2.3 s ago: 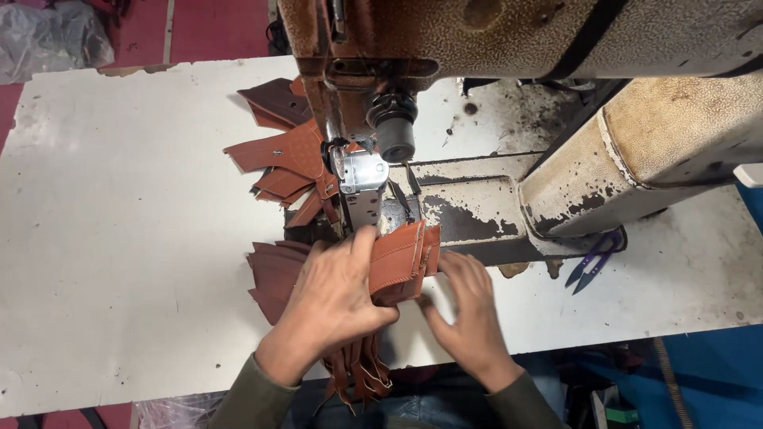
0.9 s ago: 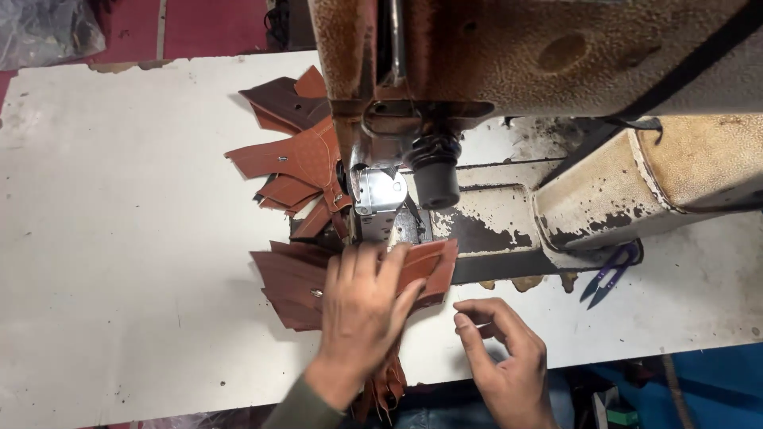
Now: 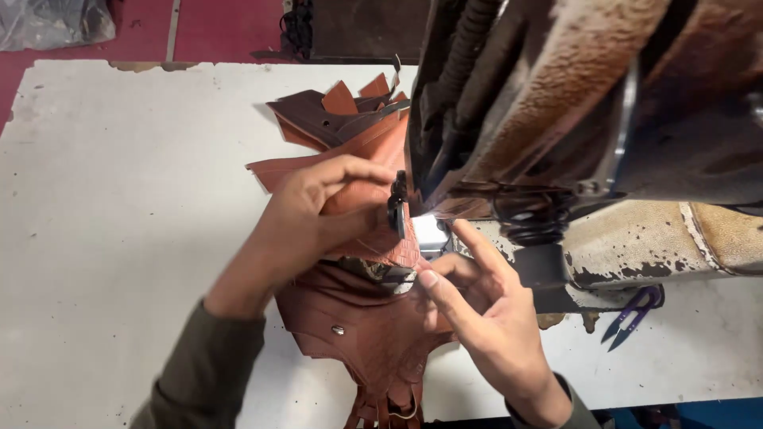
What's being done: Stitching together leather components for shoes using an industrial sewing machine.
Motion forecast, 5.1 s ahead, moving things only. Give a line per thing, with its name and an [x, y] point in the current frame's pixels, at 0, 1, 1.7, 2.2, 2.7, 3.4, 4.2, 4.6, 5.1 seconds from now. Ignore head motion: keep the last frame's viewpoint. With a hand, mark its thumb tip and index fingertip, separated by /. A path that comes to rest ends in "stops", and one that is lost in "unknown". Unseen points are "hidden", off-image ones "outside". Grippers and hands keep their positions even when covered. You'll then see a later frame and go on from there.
brown leather shoe upper: [367, 209] [379, 180] [351, 213] [369, 273] [399, 270] [388, 213] [396, 240] [401, 221] [391, 230]
left hand: [377, 221]/[393, 180] [393, 184]/[402, 172] [361, 223]/[386, 212] [383, 286]/[383, 248] [382, 255]/[379, 220] [371, 204]/[377, 189] [391, 261]/[374, 227] [383, 223]/[390, 193] [361, 225]/[382, 202]
right hand: [433, 281]/[442, 221] [422, 289]/[418, 256] [467, 274]/[424, 223] [446, 283]/[437, 243] [424, 332]/[437, 270] [435, 243]/[422, 220] [429, 289]/[434, 229] [414, 284]/[430, 224] [463, 248]/[461, 236]

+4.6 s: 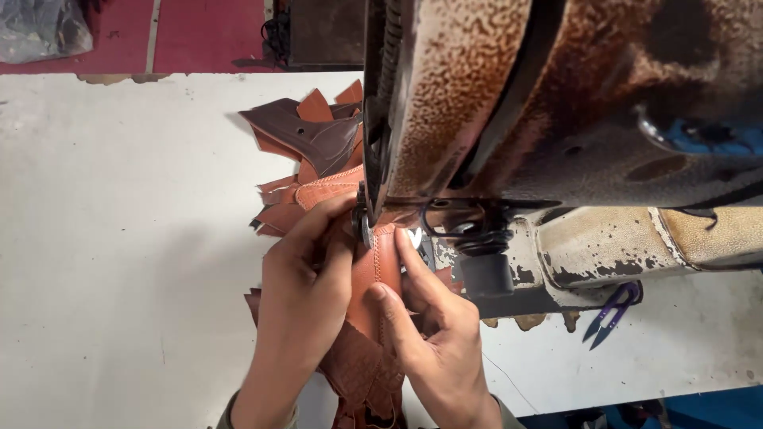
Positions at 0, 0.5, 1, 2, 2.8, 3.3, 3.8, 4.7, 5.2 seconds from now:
brown leather shoe upper: [364, 232] [351, 243] [356, 243] [340, 208] [312, 197] [342, 162] stops
brown leather shoe upper: hidden hidden hidden [372, 338] [372, 338] [383, 362] [384, 352] [347, 216] [342, 216]
left hand: [345, 235]/[354, 203] [321, 238]/[344, 213] [336, 257]/[343, 233] [338, 278]/[333, 285] [297, 201]/[282, 225] [354, 270]/[330, 250] [368, 402]/[360, 378] [347, 226]/[364, 207] [349, 207]/[358, 198]
right hand: [380, 297]/[398, 234] [430, 260]/[429, 246] [478, 252]/[476, 227] [603, 329]/[588, 298] unknown

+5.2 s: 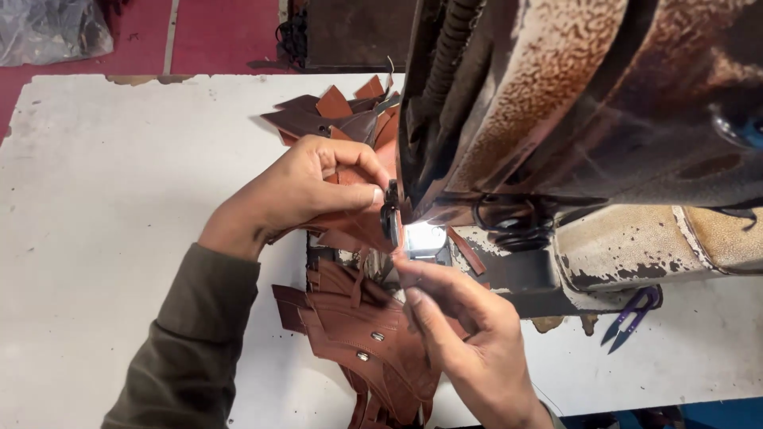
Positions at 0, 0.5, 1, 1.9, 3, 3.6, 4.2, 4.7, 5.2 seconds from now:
brown leather shoe upper: [364, 212] [339, 247] [370, 293] [379, 231] [401, 223] [402, 230] [380, 215] [398, 195] [410, 178]
left hand: [378, 201]/[386, 193] [340, 252]/[369, 230] [369, 294]/[374, 259] [360, 217]/[374, 207] [383, 236]/[378, 201] [362, 216]/[365, 190] [372, 232]/[381, 213] [379, 220]/[383, 196] [374, 194]/[388, 206]
right hand: [415, 299]/[402, 262] [448, 272]/[410, 231] [428, 303]/[423, 260] [418, 279]/[435, 215] [421, 287]/[430, 227] [470, 263]/[459, 230] [507, 269]/[512, 247] [539, 294]/[542, 271] unknown

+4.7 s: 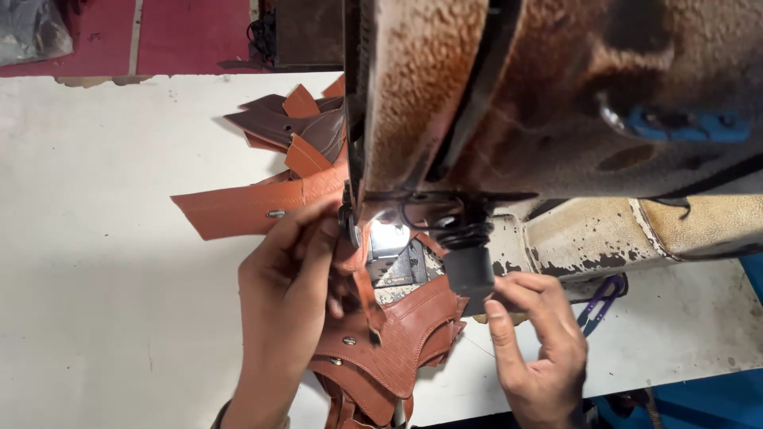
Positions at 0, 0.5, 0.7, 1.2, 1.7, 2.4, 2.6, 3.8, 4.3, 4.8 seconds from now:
brown leather shoe upper: [328, 214] [341, 197] [295, 194] [329, 187] [328, 175] stops
brown leather shoe upper: [387, 334] [387, 334] [387, 334] [387, 334] [366, 350] [323, 231] [329, 227] [311, 219] [327, 267] [353, 285]
left hand: [327, 236]/[334, 210] [326, 208]/[344, 219] [273, 198]/[283, 192] [326, 206]/[302, 240] [384, 402]/[359, 344] [312, 238]/[329, 195] [325, 229]/[331, 211] [301, 230]/[321, 221] [312, 284]/[321, 263] [303, 271]/[302, 228]

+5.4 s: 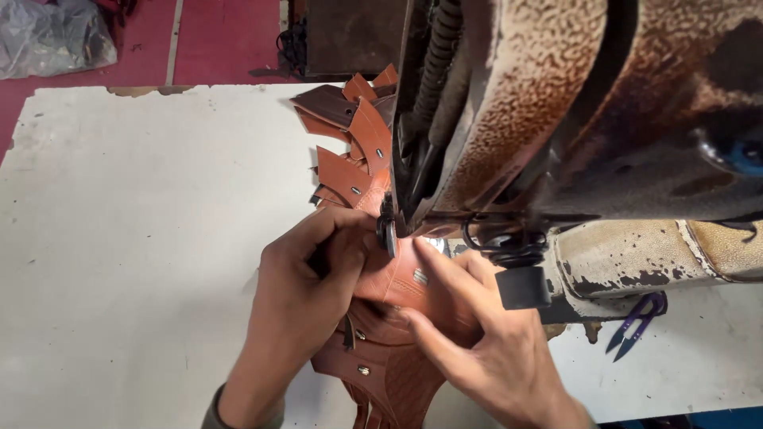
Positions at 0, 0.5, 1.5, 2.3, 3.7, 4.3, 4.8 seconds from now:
brown leather shoe upper: [381, 268] [377, 238] [393, 230] [386, 248] [359, 168] [315, 204] [315, 204]
brown leather shoe upper: hidden hidden hidden hidden [420, 358] [407, 365] [353, 348]
left hand: [356, 249]/[372, 227] [357, 225]/[363, 210] [371, 234]/[380, 207] [360, 252]/[379, 228] [365, 186]/[367, 211] [427, 400]/[400, 346] [354, 353]/[315, 312]
right hand: [411, 320]/[429, 240] [438, 275]/[415, 243] [408, 297]/[427, 234] [472, 248]/[476, 229] unknown

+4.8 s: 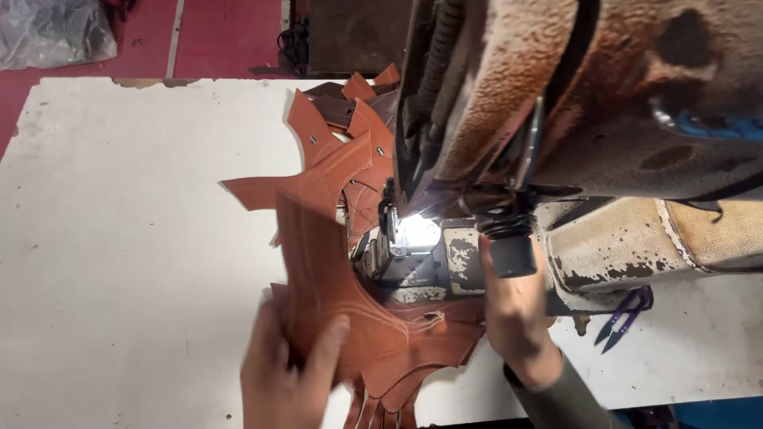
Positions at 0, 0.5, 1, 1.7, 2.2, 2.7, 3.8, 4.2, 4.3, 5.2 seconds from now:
brown leather shoe upper: [346, 316] [363, 205] [360, 198] [339, 208] [355, 265] [367, 284] [376, 229] [375, 224] [381, 224] [375, 198]
left hand: [346, 323]/[311, 285] [378, 205]/[383, 189] [373, 187]/[380, 181] [347, 215]/[367, 206] [356, 261]/[361, 235] [359, 237]/[366, 196] [359, 216]/[367, 204] [361, 220]/[377, 207] [367, 241]/[376, 215] [357, 203]/[359, 181]
right hand: [495, 282]/[476, 224] [403, 292]/[405, 250] [400, 289]/[396, 257] [439, 264]/[400, 216] [409, 298]/[403, 252] [414, 323]/[406, 272] [418, 266]/[424, 222] [426, 252]/[425, 230] [424, 257]/[435, 220] [415, 269]/[420, 217]

